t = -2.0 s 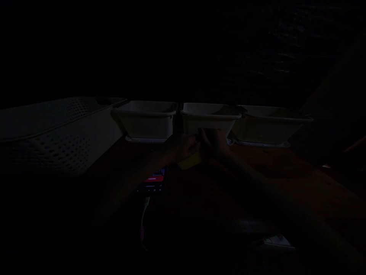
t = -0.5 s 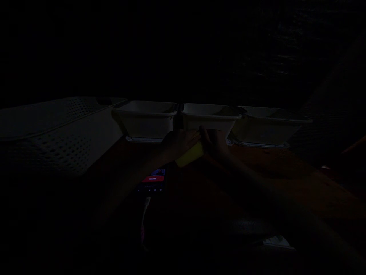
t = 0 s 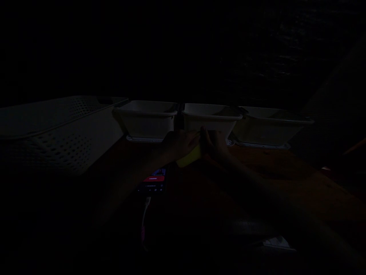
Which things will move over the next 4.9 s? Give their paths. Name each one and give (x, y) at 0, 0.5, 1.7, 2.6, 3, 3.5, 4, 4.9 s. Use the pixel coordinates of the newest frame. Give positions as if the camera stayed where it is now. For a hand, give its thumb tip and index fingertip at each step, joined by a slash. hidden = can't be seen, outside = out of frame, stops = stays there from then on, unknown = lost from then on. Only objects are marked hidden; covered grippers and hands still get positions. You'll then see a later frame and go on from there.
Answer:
left hand: (200, 138)/(194, 139) (198, 134)/(194, 136) (198, 132)/(195, 134) (198, 133)/(194, 136) (198, 135)/(194, 137) (198, 132)/(196, 134) (198, 130)/(195, 136) (195, 128)/(196, 130)
right hand: (201, 129)/(204, 145) (200, 128)/(200, 135) (200, 129)/(200, 136) (200, 130)/(200, 138) (201, 131)/(202, 138) (202, 129)/(202, 136) (199, 131)/(198, 140) (199, 132)/(197, 137)

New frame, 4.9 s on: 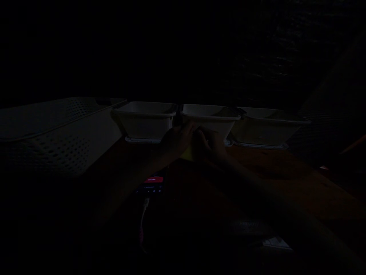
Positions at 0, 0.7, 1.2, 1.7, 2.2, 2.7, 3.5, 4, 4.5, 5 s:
yellow sponge with dark side: (188, 150) (191, 141) (190, 149) (193, 140) (195, 134) (196, 136) (198, 133) stops
left hand: (194, 129)/(194, 131) (193, 126)/(190, 124) (196, 128)/(193, 131) (193, 127)/(191, 129) (193, 126)/(191, 128) (195, 129)/(192, 129) (188, 136)/(192, 123) (190, 140)/(192, 129) (195, 139)/(195, 131) (197, 137)/(195, 136)
right hand: (197, 133)/(196, 138) (196, 134)/(192, 134) (192, 139)/(188, 130) (190, 140)/(188, 130) (193, 137)/(193, 125) (197, 133)/(197, 129) (198, 132)/(199, 123) (194, 135)/(196, 131) (200, 132)/(200, 130) (205, 133)/(200, 128)

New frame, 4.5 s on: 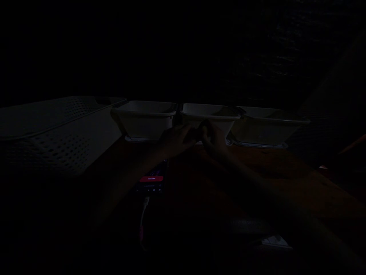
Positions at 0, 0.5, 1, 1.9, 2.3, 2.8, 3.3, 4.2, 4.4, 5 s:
yellow sponge with dark side: (198, 134) (200, 132) (193, 135) (194, 137) (194, 138) stops
left hand: (195, 139)/(195, 130) (197, 136)/(195, 135) (196, 145)/(193, 127) (198, 147)/(194, 132) (199, 148)/(195, 131) (200, 148)/(195, 133) (200, 148)/(194, 137) (200, 148)/(194, 143) (200, 149)/(195, 143) (190, 152)/(190, 140)
right hand: (200, 131)/(199, 130) (205, 132)/(200, 128) (195, 135)/(195, 128) (197, 132)/(195, 133) (197, 133)/(196, 135) (198, 132)/(197, 135) (198, 132)/(198, 137) (196, 133)/(199, 144) (195, 134)/(197, 142) (192, 143)/(193, 138)

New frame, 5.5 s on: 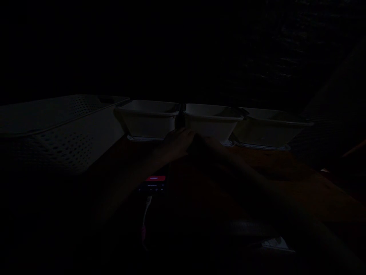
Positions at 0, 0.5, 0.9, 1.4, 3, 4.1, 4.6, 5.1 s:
left hand: (188, 151)/(195, 137) (189, 149)/(192, 143) (189, 151)/(194, 144) (189, 152)/(192, 142) (186, 152)/(191, 147) (192, 145)/(196, 133) (202, 147)/(199, 135) (200, 144)/(200, 142)
right hand: (197, 152)/(194, 140) (199, 152)/(196, 148) (199, 155)/(197, 150) (196, 153)/(193, 140) unknown

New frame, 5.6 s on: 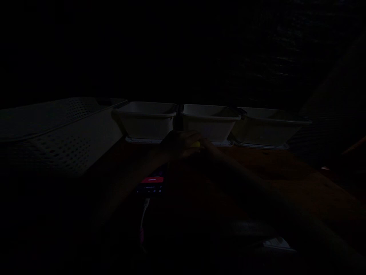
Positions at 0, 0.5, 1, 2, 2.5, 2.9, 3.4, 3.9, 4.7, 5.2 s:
yellow sponge with dark side: (196, 144) (197, 139) (209, 127) (203, 139) (200, 141) (202, 141) (194, 138) (198, 147) (200, 149) (198, 146)
left hand: (201, 149)/(200, 142) (202, 146)/(201, 130) (195, 140)/(194, 128) (191, 147)/(196, 138) (195, 148)/(199, 137) (195, 148)/(199, 137) (191, 147)/(194, 133) (196, 153)/(198, 142) (193, 152)/(200, 145) (195, 147)/(198, 141)

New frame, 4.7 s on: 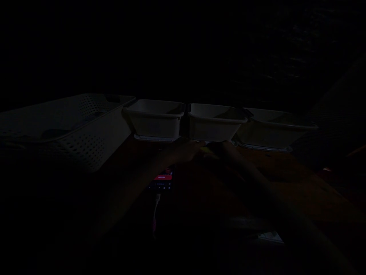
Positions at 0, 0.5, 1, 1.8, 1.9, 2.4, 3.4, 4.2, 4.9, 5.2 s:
right hand: (206, 155)/(209, 153) (208, 150)/(211, 150) (209, 152)/(207, 146) (209, 151)/(208, 149) (209, 152)/(207, 148) (211, 152)/(209, 149) (210, 154)/(204, 146) unknown

